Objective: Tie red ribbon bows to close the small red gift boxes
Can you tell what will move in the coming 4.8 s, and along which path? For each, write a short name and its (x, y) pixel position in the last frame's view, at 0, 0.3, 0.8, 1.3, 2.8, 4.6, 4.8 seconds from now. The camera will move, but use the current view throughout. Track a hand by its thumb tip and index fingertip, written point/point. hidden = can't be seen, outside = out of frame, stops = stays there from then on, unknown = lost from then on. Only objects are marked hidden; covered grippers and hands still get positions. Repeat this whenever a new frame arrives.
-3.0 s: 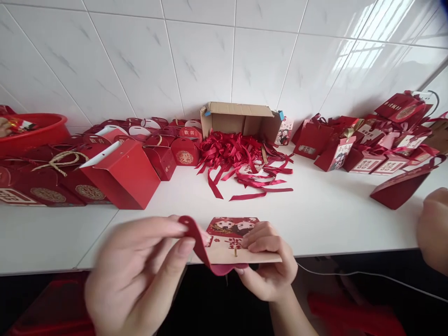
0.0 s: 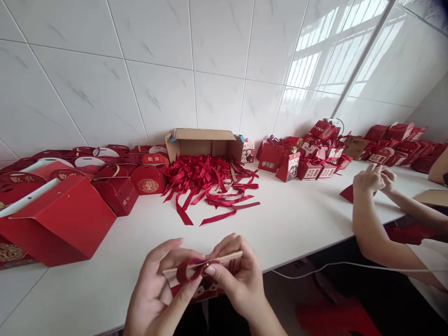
red gift box with cartoon couple: (204, 278) (203, 276) (254, 218) (315, 180) stops
dark red strap handle: (190, 271) (196, 252) (261, 194) hidden hidden hidden hidden
white wedding card tag: hidden hidden hidden hidden (246, 167) (220, 198) (220, 198)
left hand: (196, 274)/(178, 247) (200, 254)/(200, 249) (191, 240)/(185, 220) (194, 264)/(197, 244) (192, 269)/(199, 254) (192, 267)/(197, 250) (193, 266)/(198, 249)
right hand: (208, 271)/(221, 268) (210, 269)/(216, 238) (261, 221)/(265, 208) (273, 224)/(274, 216) (237, 173)/(237, 173) (241, 175)/(243, 172) (242, 176)/(245, 173)

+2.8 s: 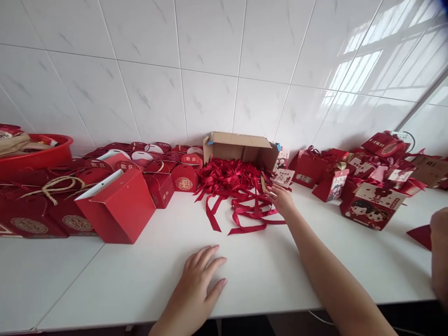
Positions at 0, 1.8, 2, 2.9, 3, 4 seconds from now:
white wedding card tag: (283, 177) (250, 206) stops
dark red strap handle with gold stud: hidden (277, 181) (278, 181) (236, 252) (234, 261) (234, 298)
left hand: (220, 278)/(227, 263) (219, 275)/(225, 258) (220, 274)/(226, 258) (234, 263)/(236, 249) (229, 269)/(233, 257) (237, 319)/(247, 326)
right hand: (271, 182)/(269, 181) (273, 184)/(275, 181) (274, 185)/(276, 182) (246, 285)/(241, 249) (246, 296)/(239, 259) outside

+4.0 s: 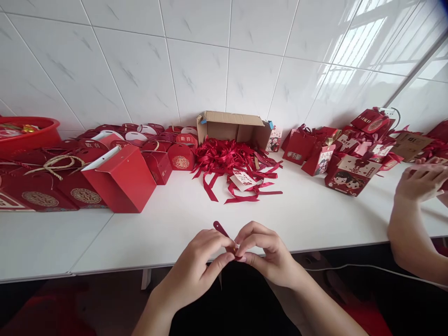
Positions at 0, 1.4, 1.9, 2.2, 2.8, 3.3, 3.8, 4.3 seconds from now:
plain red gift box: (122, 178) (122, 178) (122, 178) (123, 176) (150, 194) (216, 211) (230, 215) (231, 216)
dark red strap handle with gold stud: (227, 238) (227, 248) (257, 230) hidden hidden hidden (283, 186) (283, 186)
left hand: (229, 251)/(237, 255) (219, 251)/(223, 258) (167, 221)/(160, 224) (133, 180)/(109, 181) (143, 184)/(123, 177) (207, 198)/(198, 196) (222, 202)/(219, 193) (224, 203)/(216, 184)
right hand: (238, 259)/(235, 258) (230, 260)/(215, 265) (249, 227)/(240, 230) (280, 190)/(274, 192) (278, 194)/(271, 189) (274, 188)/(281, 164) (246, 202)/(249, 180) (248, 184)/(248, 174)

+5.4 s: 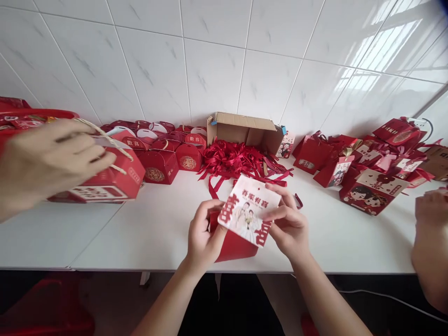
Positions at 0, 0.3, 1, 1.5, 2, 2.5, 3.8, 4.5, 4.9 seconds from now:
plain red gift box: (230, 241) (222, 240) (242, 239) (243, 236) (243, 233) (241, 234) (240, 239) (237, 243) (232, 253)
white wedding card tag: (249, 210) (246, 234) (241, 230) (241, 229) (243, 227) (242, 228) (234, 231) (239, 235) (233, 247)
dark red strap handle with gold stud: (298, 200) (298, 200) (298, 200) (298, 200) (285, 201) (285, 230) (246, 220) (224, 230) (213, 212)
left hand: (229, 216)/(224, 205) (221, 215)/(229, 206) (222, 216)/(231, 212) (232, 218)/(230, 212) (231, 218)/(228, 213) (231, 218)/(229, 213) (244, 224)/(230, 217) (217, 239)/(211, 237) (205, 205)/(187, 185)
right hand: (261, 218)/(262, 223) (268, 238)/(263, 245) (247, 217)/(254, 216) (248, 219)/(254, 215) (288, 205)/(284, 203) (295, 221)/(292, 222) (247, 222)/(248, 218) (248, 217)/(251, 217) (247, 239)/(250, 238)

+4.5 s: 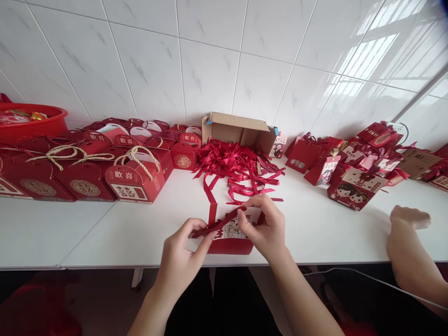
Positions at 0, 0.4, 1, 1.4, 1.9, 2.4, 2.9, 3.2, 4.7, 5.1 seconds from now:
plain red gift box: (231, 233) (227, 240) (237, 241) (237, 240) (236, 241) (230, 243) (231, 251) (231, 252) (234, 250) (244, 241)
white wedding card tag: (232, 227) (227, 236) (245, 228) (245, 229) (244, 230) (236, 236) (235, 241) (235, 243) (235, 245) (242, 236)
dark red strap handle with gold stud: (218, 224) (208, 204) (229, 253) (226, 249) (226, 248) (226, 256) (222, 279) (223, 284) (237, 220) (239, 218)
left hand: (212, 234)/(206, 232) (201, 198)/(184, 179) (232, 238)/(247, 235) (232, 237)/(244, 234) (231, 238)/(242, 237) (222, 251)/(238, 243) (223, 266)/(238, 263) (224, 268)/(234, 267) (236, 223)/(234, 201) (231, 237)/(232, 227)
right hand: (241, 211)/(244, 211) (240, 231)/(243, 229) (243, 251)/(245, 249) (241, 249)/(244, 244) (241, 251)/(242, 246) (242, 248)/(246, 236) (240, 267)/(235, 251) (240, 268)/(237, 258) (242, 223)/(243, 229) (242, 265)/(251, 208)

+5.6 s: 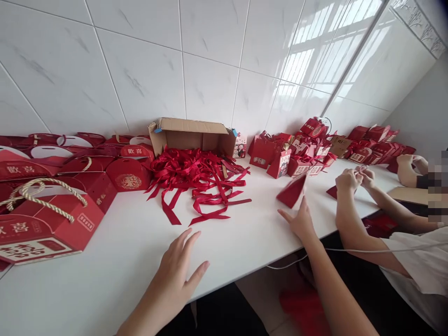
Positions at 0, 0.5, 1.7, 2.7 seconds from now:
plain red gift box: (293, 190) (310, 179) (310, 179) hidden
white wedding card tag: (302, 189) (322, 167) hidden hidden
red satin ribbon: hidden hidden (203, 265) (246, 260)
left hand: (202, 263)/(201, 235) (202, 271)/(204, 249) (170, 296)/(179, 311) (35, 254)/outside
right hand: (278, 210)/(296, 198) (279, 212)/(284, 208) (211, 246)/(212, 246) (291, 220)/(299, 230)

